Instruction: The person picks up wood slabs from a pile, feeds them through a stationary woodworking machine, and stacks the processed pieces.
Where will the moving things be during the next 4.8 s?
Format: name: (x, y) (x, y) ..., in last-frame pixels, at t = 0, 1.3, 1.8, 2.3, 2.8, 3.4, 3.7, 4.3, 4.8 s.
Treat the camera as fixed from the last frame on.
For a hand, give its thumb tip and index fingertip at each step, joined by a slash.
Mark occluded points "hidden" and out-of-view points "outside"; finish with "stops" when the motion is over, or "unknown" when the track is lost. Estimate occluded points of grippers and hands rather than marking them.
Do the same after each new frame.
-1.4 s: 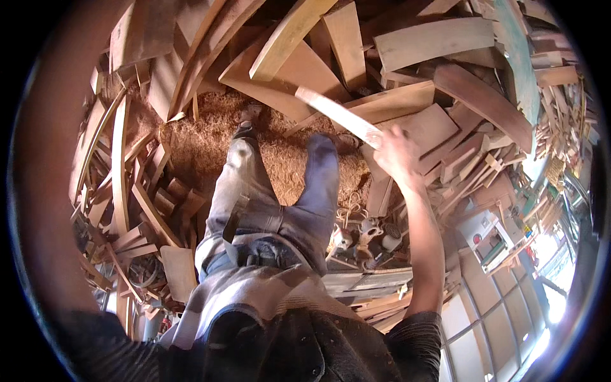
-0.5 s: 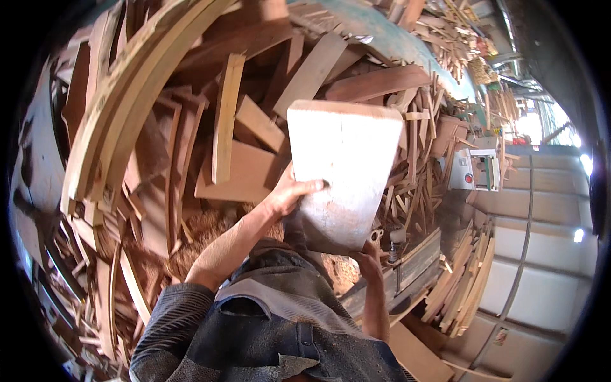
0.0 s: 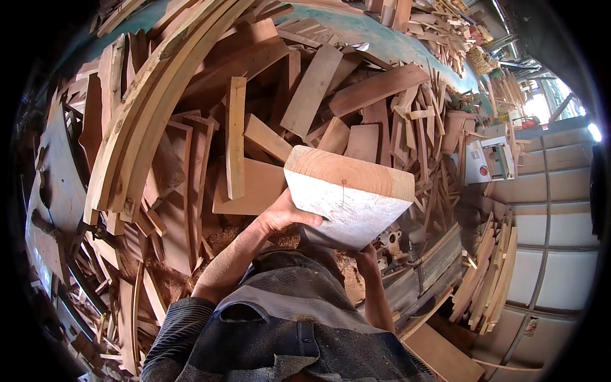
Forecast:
wide thick wood slab: (347, 196) (303, 222) (275, 191) (297, 198) (295, 197) (306, 200) (306, 213) (299, 226) (308, 227)
left hand: (321, 222)/(325, 187) (278, 230)/(297, 190) (264, 217)/(264, 198) (257, 193)/(262, 188) (266, 189)/(269, 185) (269, 180)/(270, 180) (263, 194)/(270, 194) (259, 214)/(269, 214) (267, 208)/(274, 210)
right hand: (349, 252)/(351, 236) (362, 228)/(368, 214) (353, 235)/(357, 217) (373, 215)/(371, 207) (373, 220)/(367, 221) (378, 215)/(370, 210) (373, 209)/(365, 206) (354, 208)/(349, 210) (373, 222)/(363, 220)

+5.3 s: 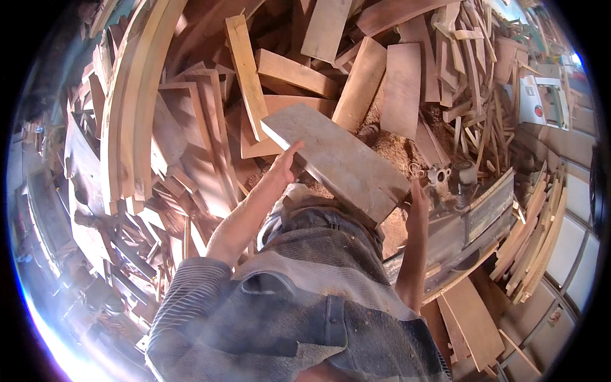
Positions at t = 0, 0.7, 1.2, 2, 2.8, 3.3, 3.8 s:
wide thick wood slab: (336, 162) (326, 149) (325, 137) (310, 123) (286, 137) (331, 186) (384, 242)
left hand: (302, 143)/(306, 144) (301, 131)/(299, 130) (288, 132)/(295, 126) (229, 118)/(262, 89) (271, 86)/(281, 82) (307, 148)/(334, 150) (418, 229)/(405, 227)
right hand: (417, 182)/(405, 181) (407, 179)/(397, 179) (418, 169)/(409, 162) (403, 190)/(415, 168) (366, 257)/(379, 252) (355, 292)/(377, 286) (351, 299)/(354, 293)

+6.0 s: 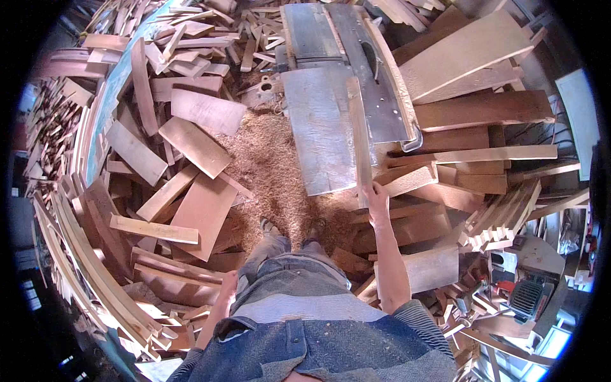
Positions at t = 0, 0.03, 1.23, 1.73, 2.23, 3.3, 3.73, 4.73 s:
wide thick wood slab: (320, 129) (320, 129) (320, 129) (320, 129) (320, 129) (320, 129) (320, 129) (314, 116)
narrow wood strip: (359, 140) (360, 139) (334, 123) (334, 140) (403, 221) (416, 174) (393, 144) (393, 144)
left hand: (241, 270)/(243, 278) (240, 269)/(243, 278) (223, 267)/(224, 272) (222, 268)/(223, 272) (227, 254)/(227, 259) (250, 284)/(250, 288) (247, 264)/(248, 269) (316, 132)/(323, 137)
right hand: (364, 186)/(361, 186) (362, 183)/(359, 183) (349, 165)/(353, 165) (345, 188)/(342, 188) (384, 276)/(382, 268) (433, 172)/(432, 175) (373, 171)/(371, 172) (334, 179)/(348, 150)

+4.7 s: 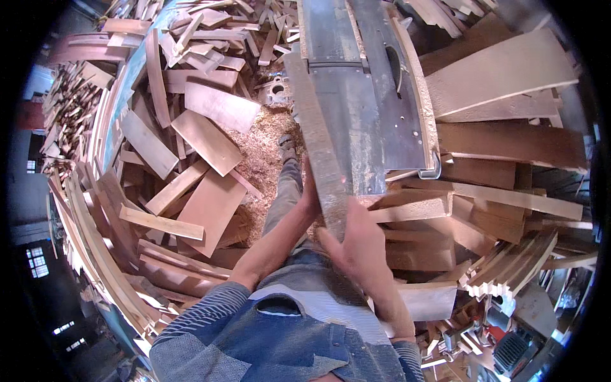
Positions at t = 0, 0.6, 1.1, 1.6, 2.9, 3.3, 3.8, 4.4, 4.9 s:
wide thick wood slab: (318, 143) (329, 176) (350, 160) (362, 139) (346, 54) (344, 34) (342, 17) (353, 67) (361, 131)
left hand: (319, 161)/(329, 164) (305, 261)/(311, 242) (339, 175)/(355, 180) (345, 162)/(354, 168) (289, 200)/(285, 204) (287, 198)/(282, 201) (281, 193)/(276, 195) (289, 199)/(283, 203) (299, 197)/(294, 198)
right hand: (322, 232)/(345, 199) (307, 258)/(313, 225) (341, 253)/(367, 214) (362, 206)/(379, 179) (354, 80)/(361, 61) (351, 52)/(357, 36) (347, 27)/(352, 13) (363, 108)/(371, 85) (368, 196)/(379, 171)

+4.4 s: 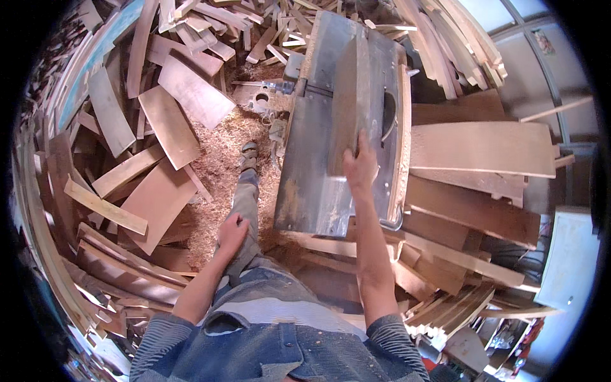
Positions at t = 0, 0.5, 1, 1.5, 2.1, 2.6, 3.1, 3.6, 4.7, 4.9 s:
wide thick wood slab: (351, 105) (342, 176) (352, 109) (354, 71) (356, 47) (349, 87) (341, 224) (335, 224) (342, 134) (343, 108)
left hand: (248, 220)/(240, 221) (259, 221)/(253, 219) (251, 222)/(245, 223) (248, 213)/(241, 213) (240, 211)/(234, 213) (270, 165)/(274, 166) (321, 219)/(352, 226) (326, 225)/(340, 226) (252, 228)/(246, 224) (249, 227)/(244, 223)
right hand: (350, 152)/(364, 131) (333, 238)/(350, 218) (349, 152)/(363, 132) (360, 98)/(370, 82) (365, 68)/(375, 54) (384, 117)/(379, 104) (357, 281)/(348, 267) (358, 282)/(346, 264) (338, 189)/(352, 167) (340, 162)/(355, 140)

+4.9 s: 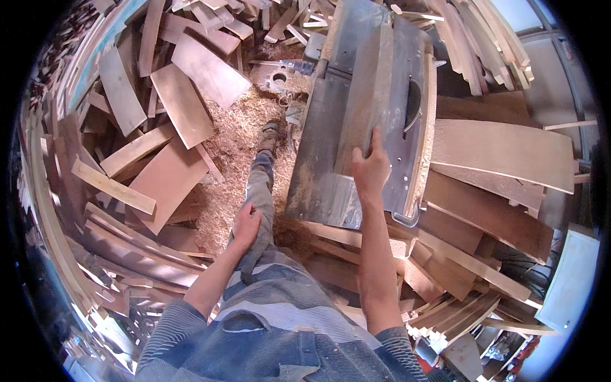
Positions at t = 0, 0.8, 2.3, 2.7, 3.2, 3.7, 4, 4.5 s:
wide thick wood slab: (368, 94) (359, 140) (386, 27) (363, 75) (333, 199) (366, 218) (355, 214) (347, 201)
left hand: (259, 212)/(254, 208) (261, 207)/(256, 203) (260, 184)/(256, 180) (295, 101)/(311, 109) (318, 181)/(339, 188) (354, 198)/(353, 197) (345, 212)/(338, 206) (323, 214)/(316, 199)
right hand: (360, 151)/(378, 129) (352, 202)/(372, 178) (388, 47)/(400, 34) (394, 98)/(395, 93) (348, 284)/(359, 258) (344, 289)/(354, 279) (338, 276)/(336, 267) (336, 260)/(332, 253)

